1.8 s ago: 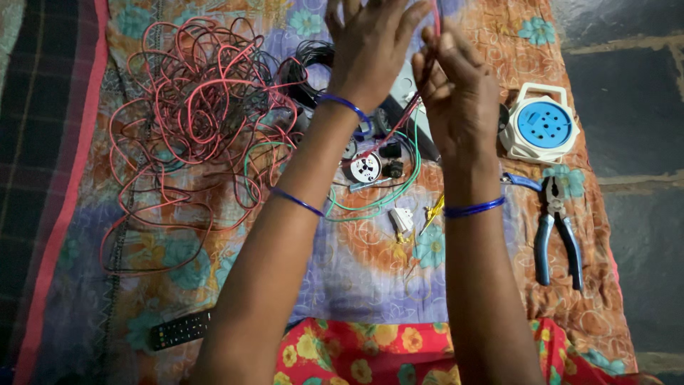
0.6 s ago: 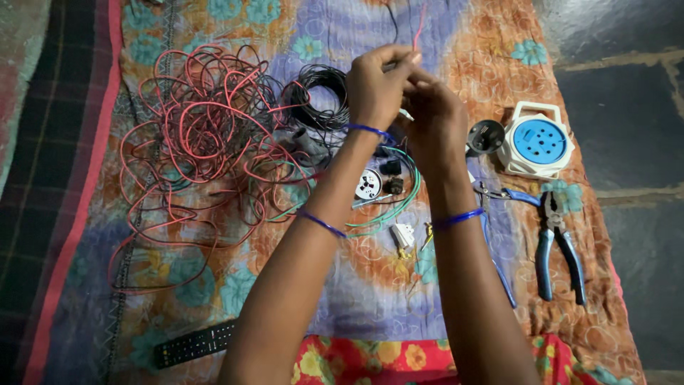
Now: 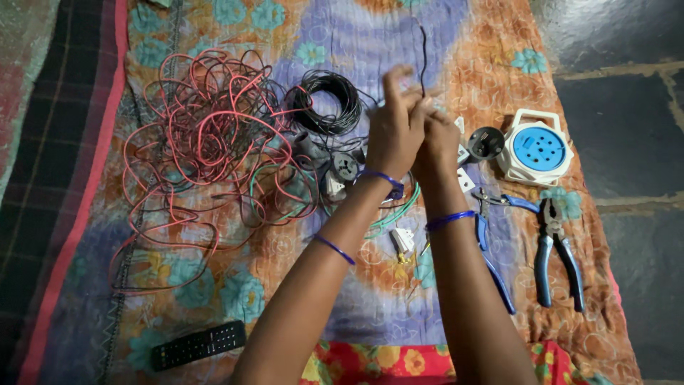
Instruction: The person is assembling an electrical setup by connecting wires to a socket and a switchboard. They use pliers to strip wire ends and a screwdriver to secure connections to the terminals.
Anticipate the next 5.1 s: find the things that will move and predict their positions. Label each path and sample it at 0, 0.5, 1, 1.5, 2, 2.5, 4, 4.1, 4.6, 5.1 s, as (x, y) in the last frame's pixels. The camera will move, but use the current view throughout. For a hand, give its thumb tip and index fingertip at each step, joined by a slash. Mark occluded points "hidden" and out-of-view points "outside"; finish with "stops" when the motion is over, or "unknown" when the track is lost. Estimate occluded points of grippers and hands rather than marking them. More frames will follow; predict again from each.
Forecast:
red and black twin wire: (423, 98) (407, 89) (410, 111) (406, 98) (412, 109) (405, 93) (399, 138) (385, 138) (377, 166) (378, 186)
left hand: (426, 99)/(412, 76) (421, 79)/(412, 60) (415, 104)/(408, 104) (412, 97)/(410, 85) (405, 98)/(384, 92) (410, 91)/(408, 79) (396, 139)/(401, 128) (383, 140)/(384, 134) (372, 174)/(370, 171) (375, 182)/(374, 181)
right hand: (417, 109)/(406, 111) (410, 99)/(404, 96) (424, 112)/(411, 109) (401, 117)/(392, 115) (420, 109)/(407, 104) (419, 105)/(414, 105) (406, 138)/(401, 138) (416, 141)/(412, 143) (405, 162)/(407, 156) (407, 183)/(406, 176)

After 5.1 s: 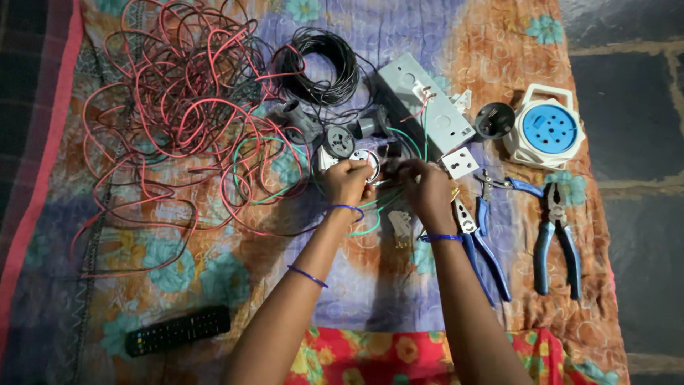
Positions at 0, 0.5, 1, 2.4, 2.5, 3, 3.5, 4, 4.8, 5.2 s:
red and black twin wire: (374, 174) (372, 154) (377, 128) (430, 160) (431, 159) (441, 161) stops
small black plug with terminals: (391, 168) (384, 169) (384, 157) (445, 112) stops
left hand: (372, 169)/(370, 169) (375, 155)/(374, 153) (382, 124)/(382, 121) (435, 160)/(432, 163) (434, 160)/(432, 161) (438, 157)/(433, 156) (445, 159)/(440, 159) (444, 152)/(441, 152) (447, 163)/(444, 163) (446, 160)/(443, 165)
right hand: (406, 172)/(405, 164) (387, 171)/(388, 159) (382, 184)/(384, 163) (459, 120)/(457, 115) (465, 128)/(463, 128) (457, 141)/(453, 151) (478, 142)/(473, 136) (476, 138)/(465, 128) (485, 133)/(488, 137) (449, 142)/(450, 139)

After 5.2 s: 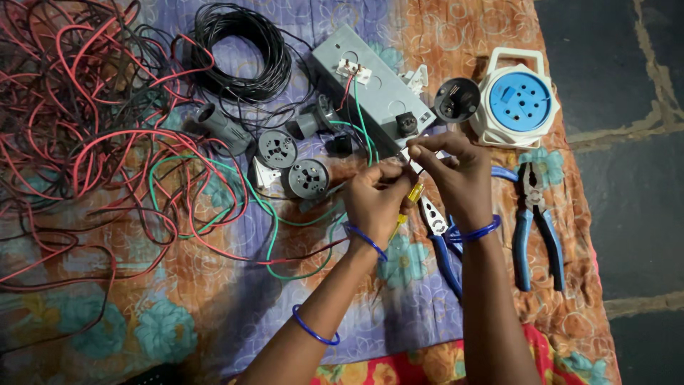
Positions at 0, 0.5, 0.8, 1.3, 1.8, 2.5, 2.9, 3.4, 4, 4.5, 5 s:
left hand: (413, 172)/(410, 177) (407, 173)/(406, 174) (413, 175)/(408, 175) (413, 166)/(411, 168) (414, 165)/(414, 164) (411, 157)/(414, 157) (410, 159)/(413, 158) (409, 161)/(414, 158) (408, 161)/(412, 155) (407, 159)/(410, 155) (409, 155)/(411, 156)
right hand: (416, 152)/(416, 145) (428, 151)/(427, 148) (427, 148)/(423, 152) (429, 160)/(427, 151) (427, 148)/(425, 142) (428, 133)/(433, 136) (427, 131)/(437, 133) (425, 131)/(432, 133) (424, 131)/(432, 132) (423, 133)/(445, 113) (410, 131)/(402, 115)

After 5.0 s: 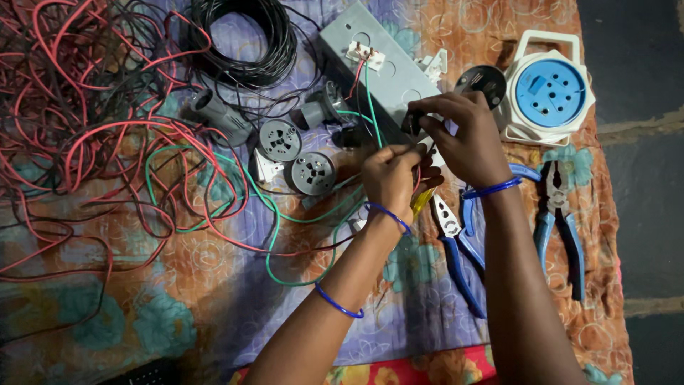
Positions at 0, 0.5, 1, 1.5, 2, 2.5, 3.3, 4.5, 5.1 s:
left hand: (419, 148)/(422, 149) (422, 160)/(421, 168) (410, 162)/(406, 165) (409, 163)/(404, 166) (409, 163)/(405, 171) (410, 164)/(408, 166) (403, 172)/(407, 167) (409, 158)/(407, 164) (409, 153)/(411, 156)
right hand: (423, 123)/(414, 105) (429, 140)/(427, 120) (436, 147)/(438, 139) (433, 151)/(430, 131) (434, 145)/(437, 141) (441, 149)/(436, 131) (441, 141)/(443, 139) (465, 131)/(444, 135) (420, 143)/(422, 142)

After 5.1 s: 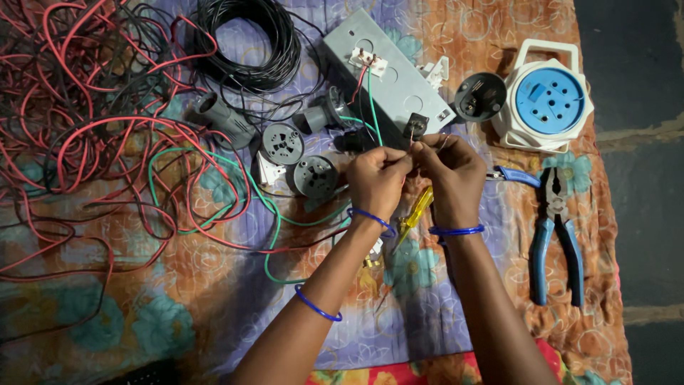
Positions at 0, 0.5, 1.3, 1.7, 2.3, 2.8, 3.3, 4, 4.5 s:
red and black twin wire: (413, 155) (416, 155) (416, 149) (418, 147) (418, 148) (418, 148) (419, 148) (423, 152) (427, 153)
left hand: (410, 155)/(412, 158) (411, 152)/(412, 161) (408, 138)/(419, 114) (409, 137)/(417, 115) (411, 139)/(417, 117) (407, 139)/(417, 117) (411, 140)/(415, 118) (414, 143)/(413, 115) (417, 140)/(406, 122)
right hand: (421, 145)/(423, 144) (424, 144)/(426, 142) (424, 143)/(419, 138) (427, 141)/(423, 137) (427, 142)/(423, 139) (426, 139)/(422, 136) (427, 140)/(424, 137) (432, 144)/(427, 141) (436, 144)/(432, 141)

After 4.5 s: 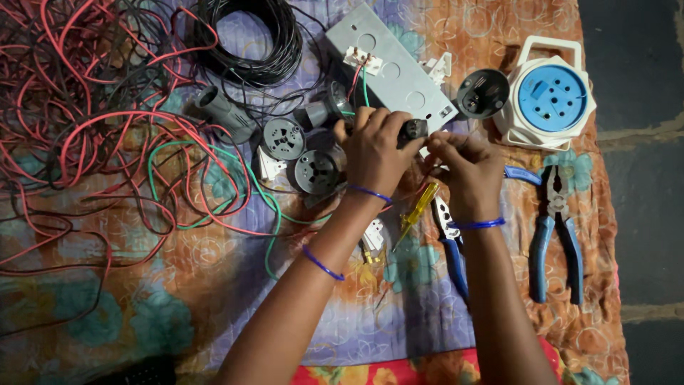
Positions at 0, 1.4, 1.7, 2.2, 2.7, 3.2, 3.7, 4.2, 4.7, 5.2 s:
small black plug with terminals: (414, 130) (420, 127) (423, 126) (425, 126) (425, 126) (427, 129) stops
left hand: (419, 138)/(408, 120) (418, 145)/(415, 107) (423, 140)/(420, 117) (426, 143)/(421, 119) (427, 142)/(419, 120) (424, 142)/(421, 123) (411, 137)/(423, 120) (422, 144)/(427, 124) (422, 144)/(425, 125) (425, 141)/(422, 129)
right hand: (438, 142)/(434, 139) (440, 145)/(435, 142) (439, 144)/(434, 143) (438, 141)/(433, 139) (436, 141)/(432, 140) (440, 138)/(443, 138) (436, 133)/(449, 139) (454, 136)/(449, 141) (449, 144)/(452, 138) (444, 146)/(444, 142)

